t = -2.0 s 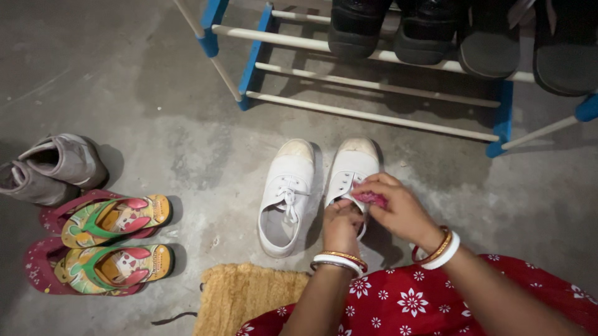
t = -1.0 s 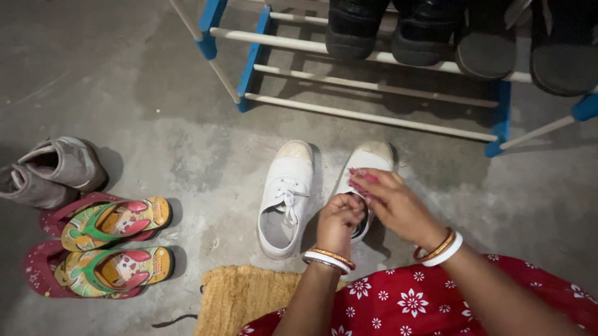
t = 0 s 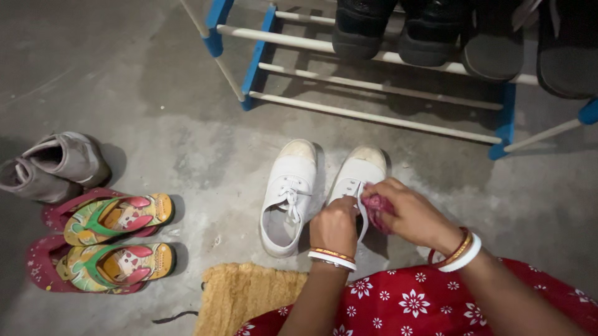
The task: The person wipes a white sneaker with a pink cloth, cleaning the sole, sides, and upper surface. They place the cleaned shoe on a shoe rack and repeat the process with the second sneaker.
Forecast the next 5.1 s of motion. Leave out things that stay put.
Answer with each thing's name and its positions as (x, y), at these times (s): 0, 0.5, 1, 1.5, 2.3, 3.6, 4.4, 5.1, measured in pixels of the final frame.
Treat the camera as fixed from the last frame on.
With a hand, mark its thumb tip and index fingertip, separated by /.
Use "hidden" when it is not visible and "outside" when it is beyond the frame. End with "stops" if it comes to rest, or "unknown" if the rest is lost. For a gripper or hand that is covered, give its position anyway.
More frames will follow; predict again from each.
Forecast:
white canvas sneaker: (353, 194) (351, 195) (351, 197) (352, 194) (365, 193) outside outside outside
pink cloth: (377, 209) (385, 225) (402, 209) (427, 200) stops
left hand: (354, 208)/(353, 208) (349, 206)/(351, 210) (357, 209)/(351, 209) (357, 209)/(351, 202) (359, 213)/(343, 180) (289, 5)/outside outside (317, 6)/outside
right hand: (383, 213)/(365, 194) (382, 224)/(377, 212) (400, 212)/(398, 209) (368, 231)/(374, 190) (389, 218)/(390, 177) (323, 4)/outside outside (349, 16)/outside

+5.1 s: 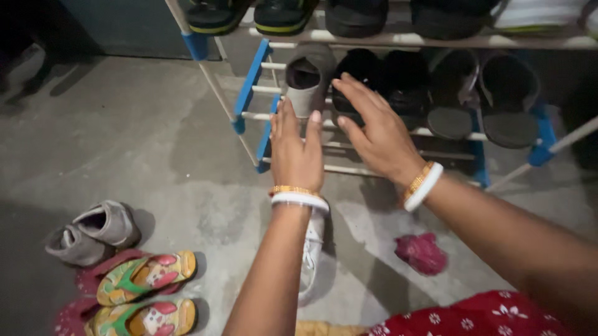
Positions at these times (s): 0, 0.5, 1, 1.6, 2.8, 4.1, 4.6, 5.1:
white canvas sneaker: (313, 247) (313, 247) (296, 251) (301, 252) (353, 257) (347, 252) (350, 252) (357, 256)
pink cloth: (421, 253) (414, 257) (407, 260) (405, 269) (413, 221) (394, 225) (391, 218) (389, 223)
left hand: (317, 115)/(284, 98) (352, 265)/(309, 233) (295, 260)/(291, 262) (294, 256)/(298, 250) (366, 264)/(363, 261) (339, 254)/(346, 252) (339, 254)/(347, 248) (352, 257)/(361, 254)
right hand: (340, 121)/(336, 79) (391, 244)/(399, 196) (407, 271)/(398, 238) (409, 279)/(403, 256) (419, 224)/(412, 208) (406, 235)/(395, 215) (403, 232)/(392, 209) (401, 237)/(384, 216)

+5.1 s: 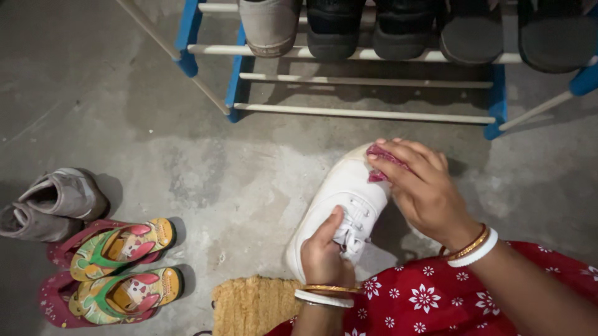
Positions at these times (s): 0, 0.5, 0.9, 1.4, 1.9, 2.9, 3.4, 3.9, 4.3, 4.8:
white canvas sneaker: (343, 207) (342, 217) (330, 210) (309, 203) (334, 212) (322, 195) (318, 197) (328, 215) (338, 209) (320, 195)
pink cloth: (383, 162) (389, 167) (406, 154) (402, 158) (407, 162) (425, 153) (362, 162) (371, 171) (374, 164) (353, 177)
left hand: (337, 209)/(348, 203) (367, 222)/(372, 231) (350, 216)/(352, 206) (314, 208)/(316, 205) (353, 216)/(355, 208) (319, 201)/(328, 197) (309, 199)/(318, 191) (355, 214)/(364, 220) (348, 214)/(356, 220) (309, 204)/(318, 194)
right hand: (394, 183)/(373, 160) (404, 181)/(390, 149) (415, 157)/(405, 139) (413, 163)/(402, 146) (395, 182)/(394, 146) (425, 160)/(425, 131) (386, 184)/(364, 166) (397, 189)/(361, 165) (400, 178)/(374, 160) (376, 196)/(354, 187)

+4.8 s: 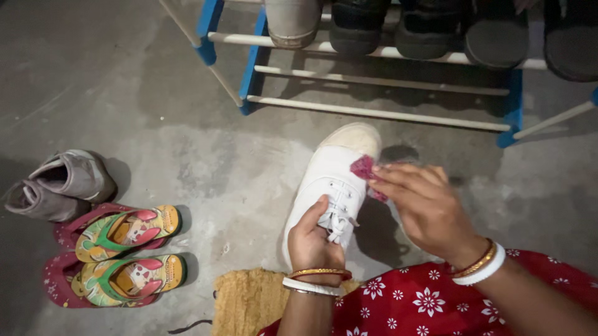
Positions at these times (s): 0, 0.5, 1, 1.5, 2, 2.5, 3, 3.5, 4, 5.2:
white canvas sneaker: (334, 190) (344, 199) (349, 222) (349, 206) (321, 178) (343, 183) (353, 193) (344, 213) stops
pink cloth: (369, 175) (381, 191) (376, 179) (376, 177) (375, 177) (365, 184) (377, 172) (381, 176) (383, 184) (396, 167)
left hand: (323, 199)/(331, 189) (347, 202)/(357, 202) (393, 230)/(397, 220) (361, 208)/(370, 213) (304, 195)/(314, 182) (310, 199)/(334, 183) (318, 200)/(344, 189) (384, 222)/(384, 201) (374, 220)/(386, 195) (378, 218)/(382, 194)
right hand: (391, 194)/(370, 184) (392, 193)/(370, 176) (397, 196)/(377, 179) (395, 193)/(377, 181) (392, 194)/(373, 186) (383, 206)/(364, 194) (389, 196)/(376, 176) (401, 199)/(381, 177) (411, 196)/(382, 185) (428, 182)/(399, 167)

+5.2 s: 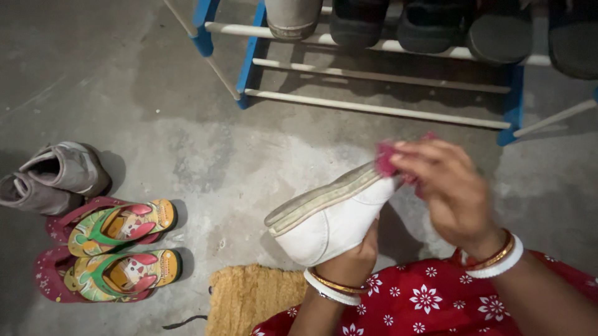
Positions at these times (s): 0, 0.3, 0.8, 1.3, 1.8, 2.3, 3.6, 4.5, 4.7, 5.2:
white canvas sneaker: (337, 211) (330, 206) (328, 207) (329, 203) (338, 199) (349, 197) (342, 189) (332, 186) (308, 177) (325, 179)
pink cloth: (394, 161) (400, 158) (389, 154) (386, 152) (394, 150) (416, 151) (399, 160) (368, 212) (356, 222) (365, 205)
left hand: (375, 214)/(379, 190) (365, 212)/(365, 192) (366, 211)/(366, 194) (359, 205)/(360, 194) (350, 191)/(361, 198) (318, 186)/(342, 184) (298, 196)/(328, 178) (296, 204)/(324, 181) (270, 196)/(298, 170) (288, 198)/(314, 173)
right hand: (426, 177)/(397, 162) (434, 173)/(400, 151) (417, 178)/(390, 154) (411, 174)/(387, 154) (427, 169)/(396, 148) (434, 156)/(417, 128) (410, 186)/(418, 143) (377, 223)/(362, 175) (381, 232)/(345, 202) (377, 221)/(364, 187)

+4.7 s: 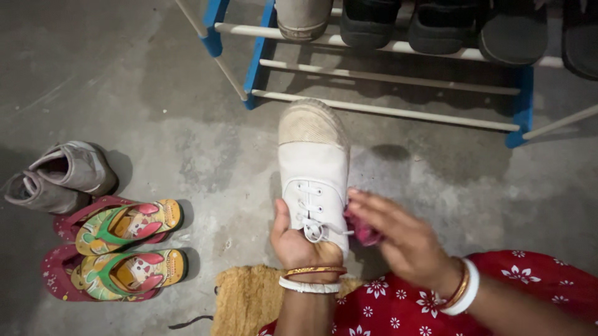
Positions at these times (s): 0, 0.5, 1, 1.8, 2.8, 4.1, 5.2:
white canvas sneaker: (314, 179) (331, 181) (346, 217) (348, 222) (346, 224) (334, 219) (335, 209)
pink cloth: (363, 225) (371, 208) (385, 178) (382, 189) (384, 181) (363, 208) (358, 210)
left hand: (276, 198)/(304, 173) (294, 200)/(320, 176) (392, 227)/(396, 227) (389, 228)/(395, 222) (377, 229)/(385, 198) (375, 222)/(381, 193) (383, 215)/(388, 206)
right hand: (387, 235)/(352, 204) (383, 224)/(371, 190) (412, 186)/(386, 164) (403, 195)/(377, 183) (403, 184)/(373, 182) (380, 208)/(352, 208) (378, 211)/(347, 212)

